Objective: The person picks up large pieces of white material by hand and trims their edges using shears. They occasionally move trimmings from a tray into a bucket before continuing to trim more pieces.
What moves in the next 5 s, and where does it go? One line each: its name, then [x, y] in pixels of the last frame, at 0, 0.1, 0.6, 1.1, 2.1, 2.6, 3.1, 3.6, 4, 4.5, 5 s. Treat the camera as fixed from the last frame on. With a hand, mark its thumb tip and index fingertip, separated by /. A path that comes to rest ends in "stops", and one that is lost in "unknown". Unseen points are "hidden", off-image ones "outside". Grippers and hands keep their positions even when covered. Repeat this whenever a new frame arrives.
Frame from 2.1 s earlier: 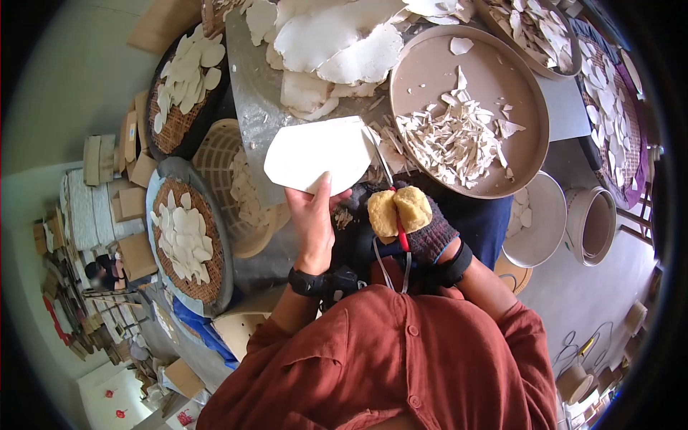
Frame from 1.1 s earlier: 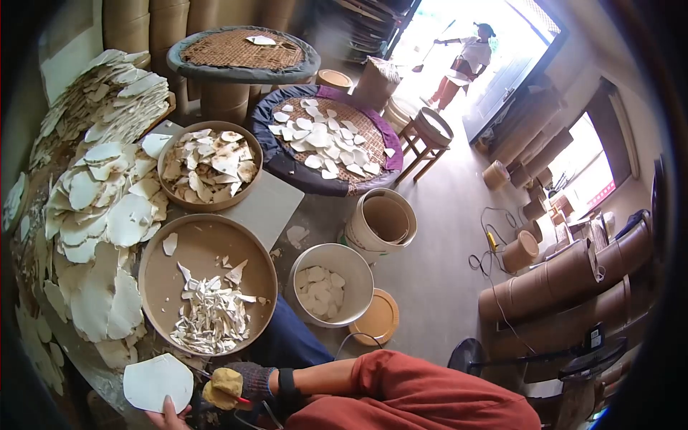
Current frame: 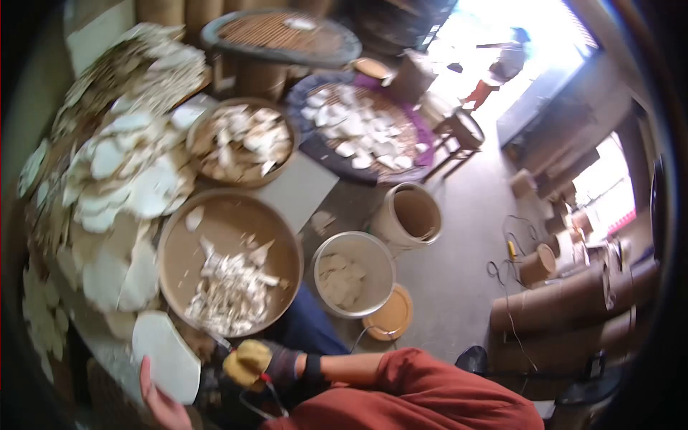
shears with yellow padded red handles: [241, 358] [241, 358] [243, 348] [251, 347] [226, 366] [225, 372] [232, 371] [232, 378] [248, 370] [236, 357] [229, 360]
broad oval white slice: [167, 356] [161, 349] [163, 359] [74, 356] [157, 373] [165, 371] [172, 384] hidden hidden hidden hidden
long irregular white slice: [104, 269] [104, 269] [104, 269] [104, 269] [104, 269] [104, 269] [104, 269] [104, 269] [110, 266] [142, 344] [169, 349]
left hand: [147, 382]/[143, 357] [158, 376]/[147, 354] [156, 372]/[141, 356] [77, 369]/[59, 356] [151, 384]/[133, 375] [153, 374]/[129, 359] [157, 380]/[135, 354] [91, 336]/[85, 328] [93, 298]/[95, 294] [145, 378]/[122, 369] [173, 385]/[142, 374]
right hand: [238, 360]/[244, 366] [237, 373]/[249, 374] [247, 350]/[236, 353] [256, 348]/[244, 349] [235, 359]/[218, 364] [228, 370]/[218, 371] [233, 378]/[230, 379] [235, 388]/[222, 381] [247, 381]/[239, 375] [244, 370]/[232, 370] [234, 356]/[225, 364]

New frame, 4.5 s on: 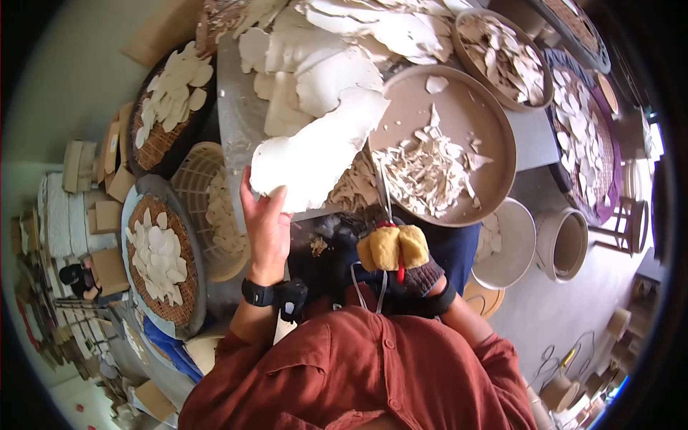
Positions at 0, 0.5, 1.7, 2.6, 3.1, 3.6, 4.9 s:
shears with yellow padded red handles: [392, 232] [386, 230] [360, 219] [360, 237] [362, 241] [366, 242] [382, 226]
long irregular white slice: [315, 154] [342, 179] [301, 199] [290, 184] [305, 185] [286, 185] [319, 188]
left hand: [283, 188]/[256, 164] [308, 214]/[276, 181] [295, 219]/[267, 191] [281, 191]/[260, 164] [293, 191]/[273, 160] [269, 199]/[271, 202] [307, 213]/[296, 183]
right hand: [390, 249]/[376, 240] [393, 230]/[379, 231] [348, 227]/[340, 223] [351, 260]/[345, 249] [362, 245]/[349, 243] [359, 278]/[345, 252] [378, 228]/[368, 226]

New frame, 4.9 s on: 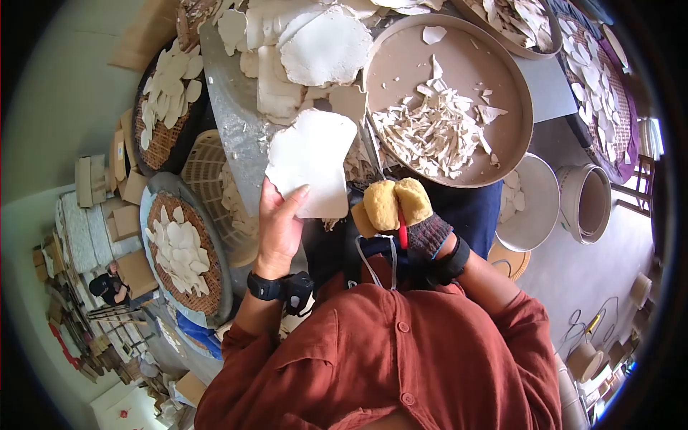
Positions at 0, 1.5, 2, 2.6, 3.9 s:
left hand: [305, 188]/[291, 158] [300, 188]/[276, 153] [292, 176]/[263, 160] [298, 175]/[268, 159] [295, 169]/[269, 154]
right hand: [386, 197]/[374, 195] [373, 208]/[363, 201] [368, 226]/[359, 211] [367, 230]/[359, 207] [379, 216]/[373, 206]

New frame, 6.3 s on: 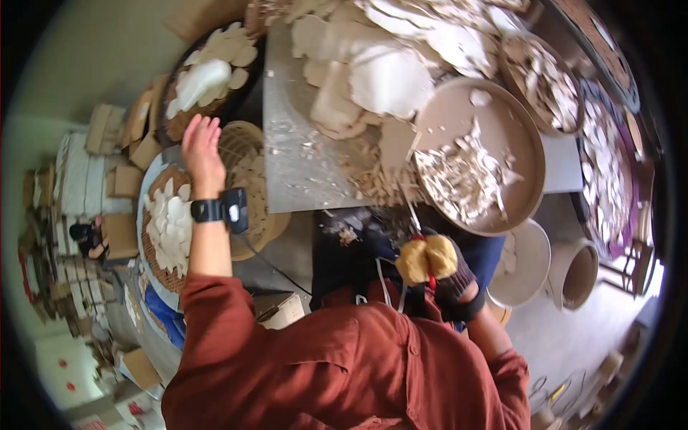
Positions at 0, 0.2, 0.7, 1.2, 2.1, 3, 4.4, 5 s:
shears with yellow padded red handles: [423, 247] [406, 252] [427, 248] [440, 233] [448, 235] [440, 237] [412, 228] [411, 225]
small pointed white slice piece: [398, 141] [398, 141] [385, 137] [418, 189] [424, 178] [418, 195] [391, 173] [380, 187]
left hand: [217, 123]/[221, 116] [316, 146]/[320, 139] [375, 149]/[370, 138] [409, 200]/[398, 172] [411, 179]/[411, 157] [408, 189]/[411, 167] [390, 181]/[388, 161] [373, 191]/[371, 163]
right hand: [420, 253]/[412, 246] [400, 269]/[403, 246] [423, 247]/[417, 241] [442, 234]/[427, 224] [445, 238]/[430, 234] [438, 236]/[429, 231] [398, 250]/[396, 232] [395, 244]/[394, 227]

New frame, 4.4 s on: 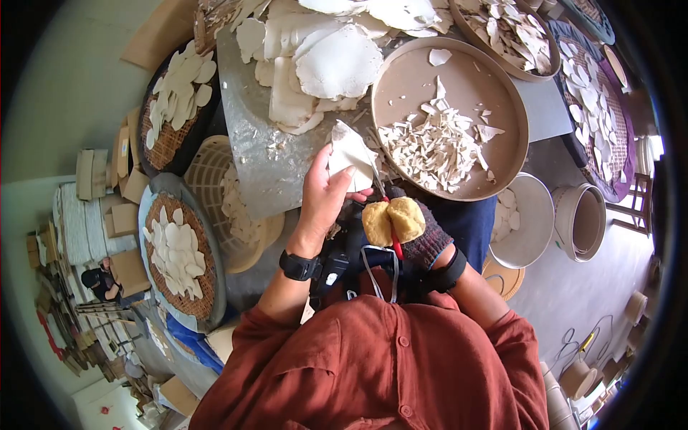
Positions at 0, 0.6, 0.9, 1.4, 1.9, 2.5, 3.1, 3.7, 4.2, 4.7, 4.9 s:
shears with yellow padded red handles: [388, 209] [386, 206] [382, 211] [386, 211] [393, 222] [445, 214] [521, 207] [396, 260] [420, 234] [413, 211] [409, 212]
small pointed white slice piece: [350, 157] [343, 174] [334, 167] [339, 173] [348, 164] [396, 243] hidden hidden hidden hidden hidden
rounded rough-edged white slice: [339, 63] [339, 63] [339, 63] [339, 63] [339, 63] [339, 63] [339, 63] [343, 57] [296, 112] [354, 185] [348, 178]
left hand: [351, 166]/[346, 146] [336, 180]/[329, 152] [327, 173]/[317, 152] [330, 172]/[328, 150] [336, 163]/[337, 138] [403, 232]/[412, 209] [335, 115]/[326, 94] [350, 92]/[346, 65] [253, 109]/[263, 107] [335, 196]/[323, 168] [333, 191]/[308, 161]
right hand: [378, 235]/[373, 216] [373, 229]/[369, 212] [369, 241]/[363, 218] [374, 234]/[368, 219] [384, 245]/[380, 228] [424, 245]/[427, 223] [522, 207]/[509, 192] [386, 268]/[384, 249] [412, 245]/[408, 230] [420, 207]/[408, 201] [405, 212]/[393, 211]

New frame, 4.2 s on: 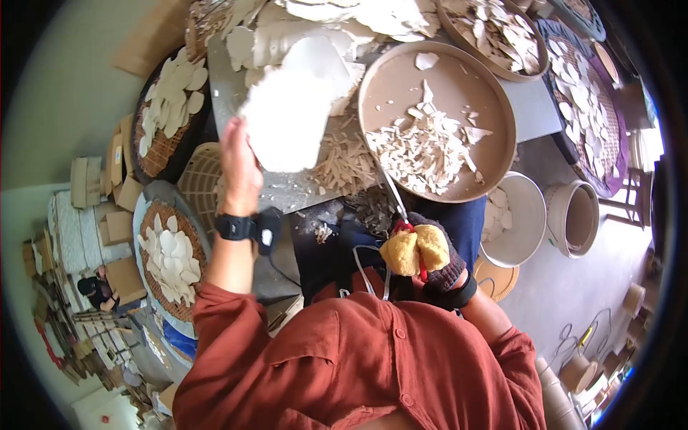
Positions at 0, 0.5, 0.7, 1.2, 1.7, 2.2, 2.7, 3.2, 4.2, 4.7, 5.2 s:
shears with yellow padded red handles: [409, 236] [401, 214] [398, 216] [401, 219] [410, 218] [417, 215] [425, 217] [403, 223] [406, 227] [405, 236] [395, 213]
rounded rough-edged white slice: [285, 119] [342, 190] [337, 183] [333, 174] [349, 178] [358, 181] [350, 171] [336, 170] [333, 159] [314, 155] [312, 153]
left hand: [242, 118]/[253, 115] [324, 202]/[312, 174] [322, 197]/[298, 168] [326, 180]/[303, 149] [338, 178]/[325, 141] [348, 183]/[339, 139] [321, 185]/[326, 171] [292, 178]/[302, 148] [311, 177]/[310, 151] [300, 166]/[302, 166] [299, 185]/[296, 166]
right hand: [401, 247]/[397, 232] [408, 209]/[396, 204] [393, 215]/[382, 214] [395, 225]/[384, 224] [409, 217]/[397, 215] [412, 215]/[399, 219] [420, 231]/[408, 232] [408, 221]/[393, 221] [411, 230]/[401, 230] [412, 241]/[398, 234] [391, 219]/[381, 217]

